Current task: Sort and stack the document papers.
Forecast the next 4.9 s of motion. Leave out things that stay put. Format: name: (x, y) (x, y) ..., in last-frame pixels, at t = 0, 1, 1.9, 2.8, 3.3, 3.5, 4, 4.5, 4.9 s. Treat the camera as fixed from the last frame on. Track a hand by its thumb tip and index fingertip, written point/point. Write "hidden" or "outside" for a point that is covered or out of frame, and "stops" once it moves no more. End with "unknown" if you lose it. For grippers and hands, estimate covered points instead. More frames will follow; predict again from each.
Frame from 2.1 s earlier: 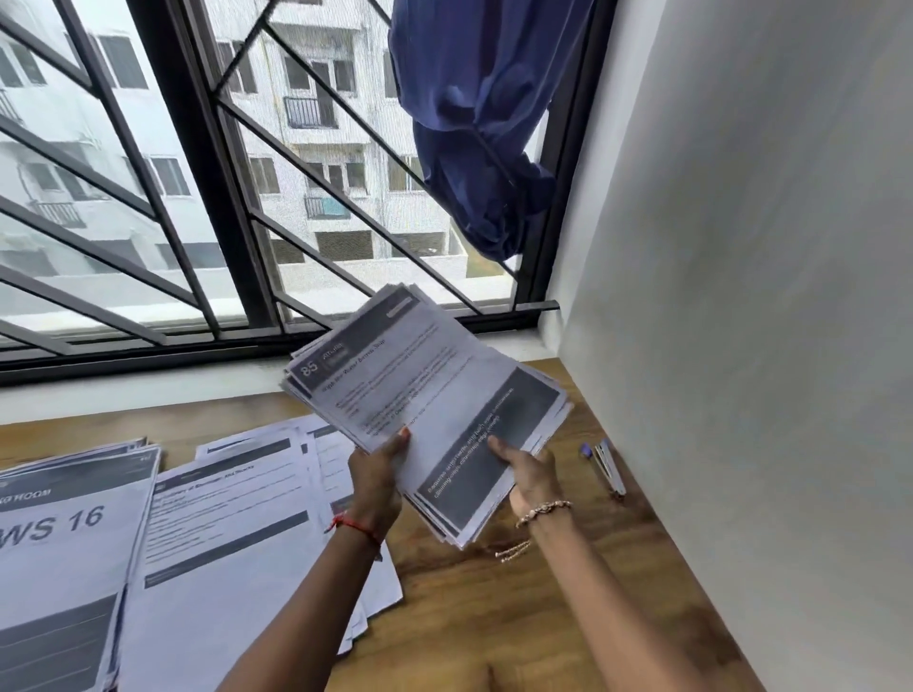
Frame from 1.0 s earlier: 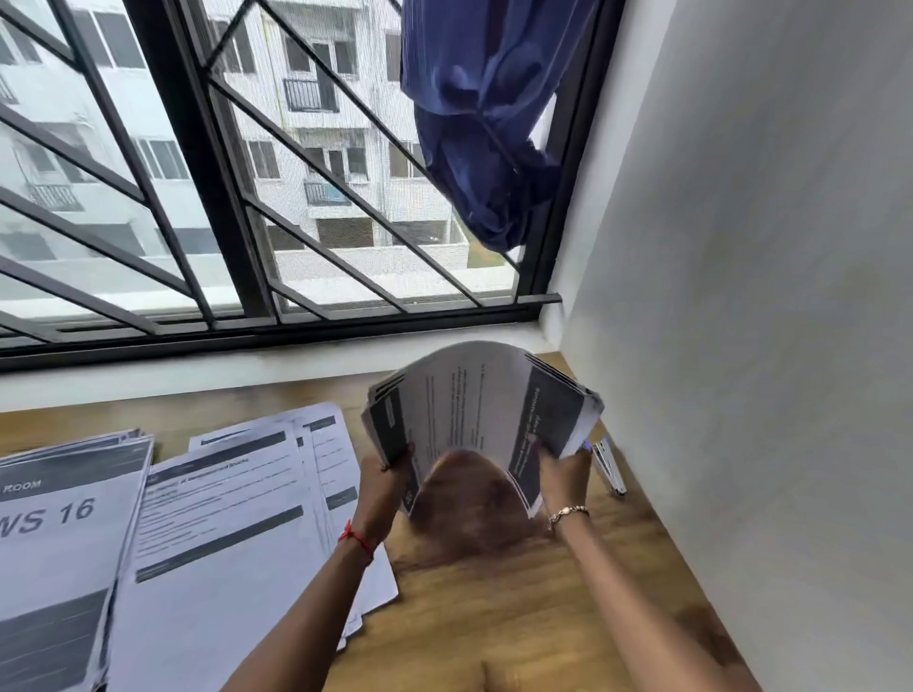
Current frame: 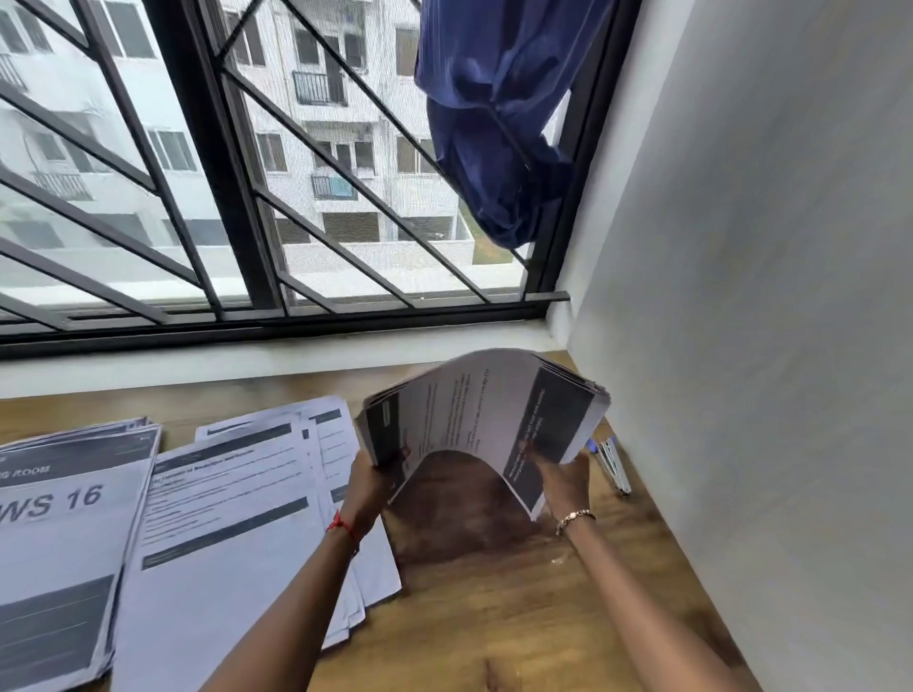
paper stack headed 85 Kitchen: (478, 411) (480, 411) (479, 376) (475, 451) (473, 481) (472, 478) (479, 470) stops
left hand: (408, 449)/(402, 443) (410, 348)/(401, 328) (451, 403)/(441, 393) (437, 434)/(437, 422) (424, 444)/(387, 421) (426, 429)/(394, 408) (506, 488)/(467, 421) (516, 579)/(502, 509) (515, 529)/(484, 455)
right hand: (516, 446)/(540, 444) (502, 357)/(508, 345) (494, 392)/(505, 380) (501, 415)/(519, 394) (514, 423)/(528, 405) (506, 416)/(517, 396) (465, 382)/(461, 367) (448, 389)/(450, 395) (468, 375)/(474, 361)

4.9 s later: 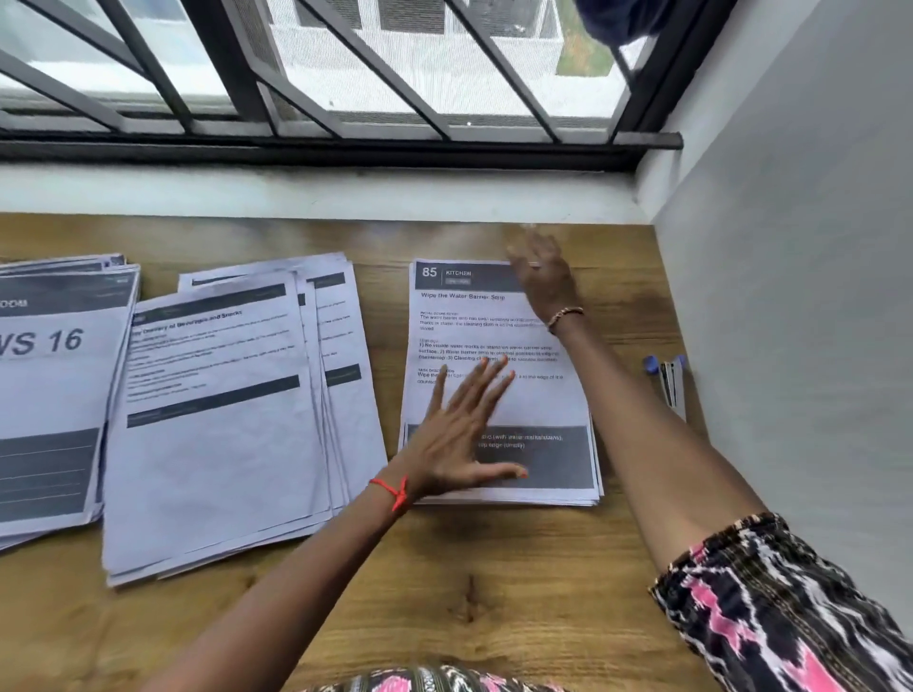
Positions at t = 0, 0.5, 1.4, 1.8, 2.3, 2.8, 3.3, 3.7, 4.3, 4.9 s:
left hand: (528, 462)/(509, 364) (429, 272)/(394, 258) (538, 445)/(532, 344) (527, 505)/(528, 434) unknown
right hand: (508, 252)/(521, 230) (583, 275)/(595, 271) (510, 265)/(508, 250) (507, 262)/(507, 272) unknown

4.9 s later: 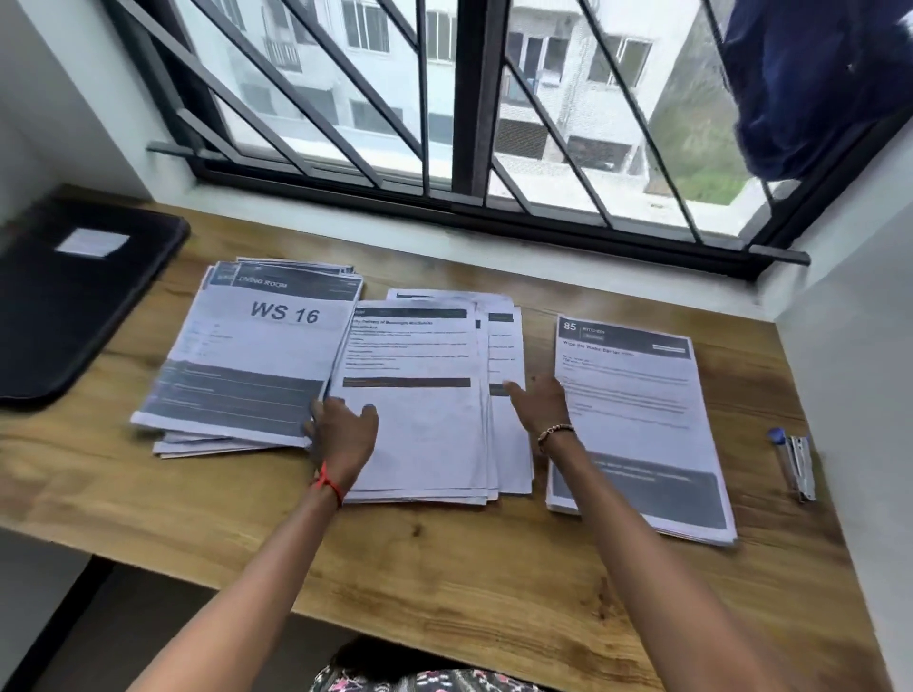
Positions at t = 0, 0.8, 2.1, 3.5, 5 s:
paper stack with two thin dark bands: (421, 397) (450, 394) (452, 295) (440, 375) (444, 372)
left hand: (365, 405)/(343, 405) (391, 409)/(374, 390) (408, 313)/(401, 295) (406, 307)/(401, 301) (442, 456)/(458, 391)
right hand: (506, 380)/(515, 392) (502, 403)/(500, 387) (475, 316)/(503, 314) (493, 314)/(509, 320) (451, 290)/(463, 280)

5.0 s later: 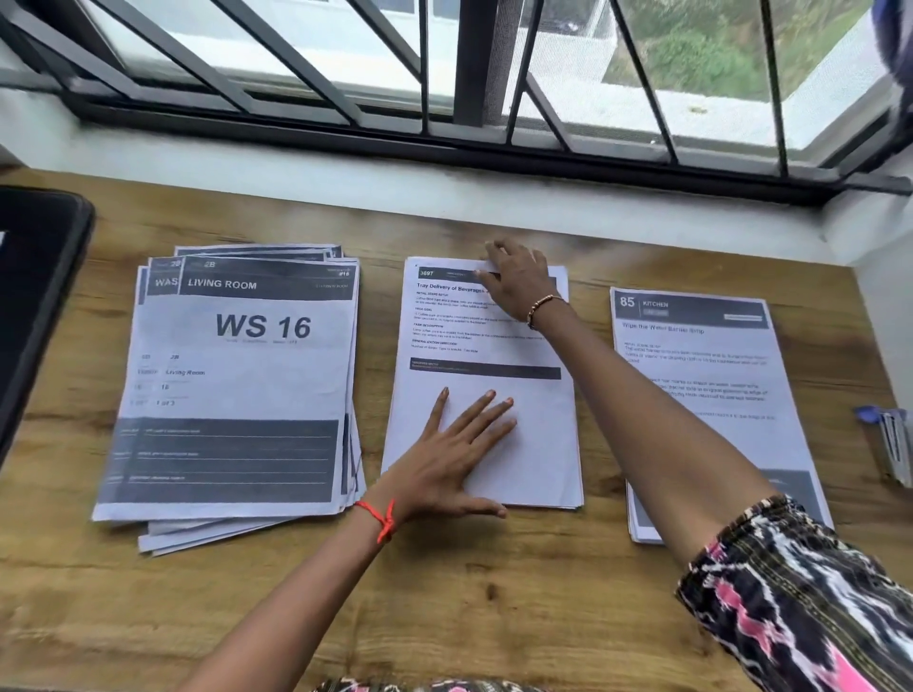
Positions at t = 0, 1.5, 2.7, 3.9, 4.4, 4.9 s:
paper stack headed WS 16: (240, 388) (240, 388) (240, 388) (243, 386) (193, 309) (138, 265)
left hand: (510, 501)/(512, 410) (418, 363)/(390, 329) (395, 292)/(365, 257) (179, 329)/(178, 316) (121, 255)/(116, 231) (90, 266)/(67, 239)
right hand: (478, 268)/(487, 249) (560, 357)/(580, 331) (509, 283)/(528, 258) (295, 334)/(324, 334) (256, 269)/(278, 254) (209, 283)/(250, 274)

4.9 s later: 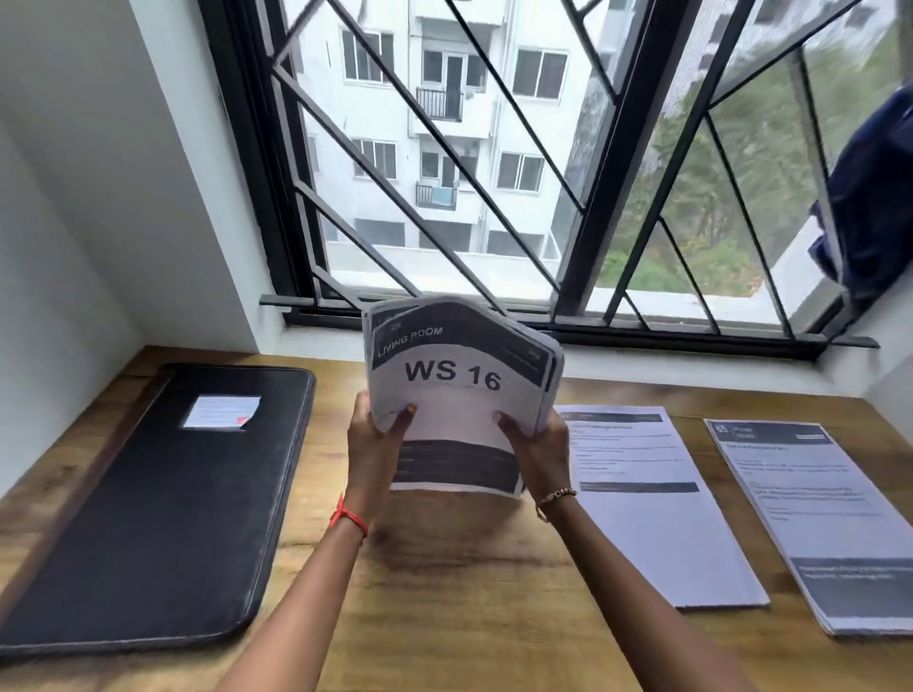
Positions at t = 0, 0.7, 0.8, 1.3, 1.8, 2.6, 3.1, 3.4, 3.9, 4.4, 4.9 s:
paper stack headed WS 16: (456, 399) (444, 438) (441, 472) (440, 485) (441, 487) (443, 486) (444, 478) (441, 480) (443, 482) (442, 487) (443, 494)
left hand: (413, 403)/(394, 387) (399, 436)/(388, 427) (397, 469)/(388, 460) (391, 437)/(369, 419) (407, 435)/(379, 409) (465, 589)/(469, 507) (430, 490)/(410, 446) (388, 479)/(372, 456) (394, 484)/(379, 456) (402, 415)/(385, 401) (401, 414)/(381, 399)
right hand: (493, 410)/(512, 405) (478, 441)/(493, 427) (472, 464)/(487, 451) (495, 438)/(511, 423) (489, 435)/(505, 416) (438, 400)/(439, 397) (496, 415)/(502, 397) (517, 478)/(527, 463) (493, 497)/(512, 463) (493, 414)/(498, 417) (481, 408)/(506, 395)

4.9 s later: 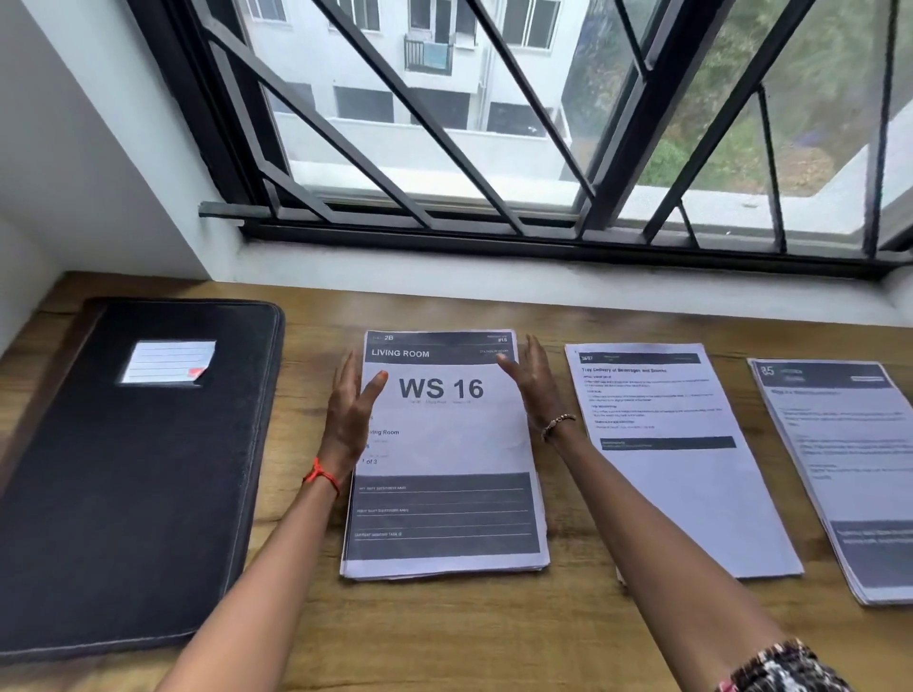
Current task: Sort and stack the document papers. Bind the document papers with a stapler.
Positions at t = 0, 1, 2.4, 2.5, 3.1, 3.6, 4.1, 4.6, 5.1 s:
blue and silver stapler: hidden outside outside outside outside outside outside (889, 339) (871, 315)
left hand: (390, 366)/(365, 341) (870, 486)/(827, 419) (801, 419)/(774, 420) (800, 421)/(775, 425) (786, 399)/(803, 419) (786, 391)/(790, 400) (793, 398)/(753, 367) stops
right hand: (489, 356)/(518, 333) outside outside/(912, 399) outside/(903, 396) outside/(895, 400) outside/(904, 403) outside/(897, 384) (864, 328)/(775, 349) (818, 327)/(806, 321)

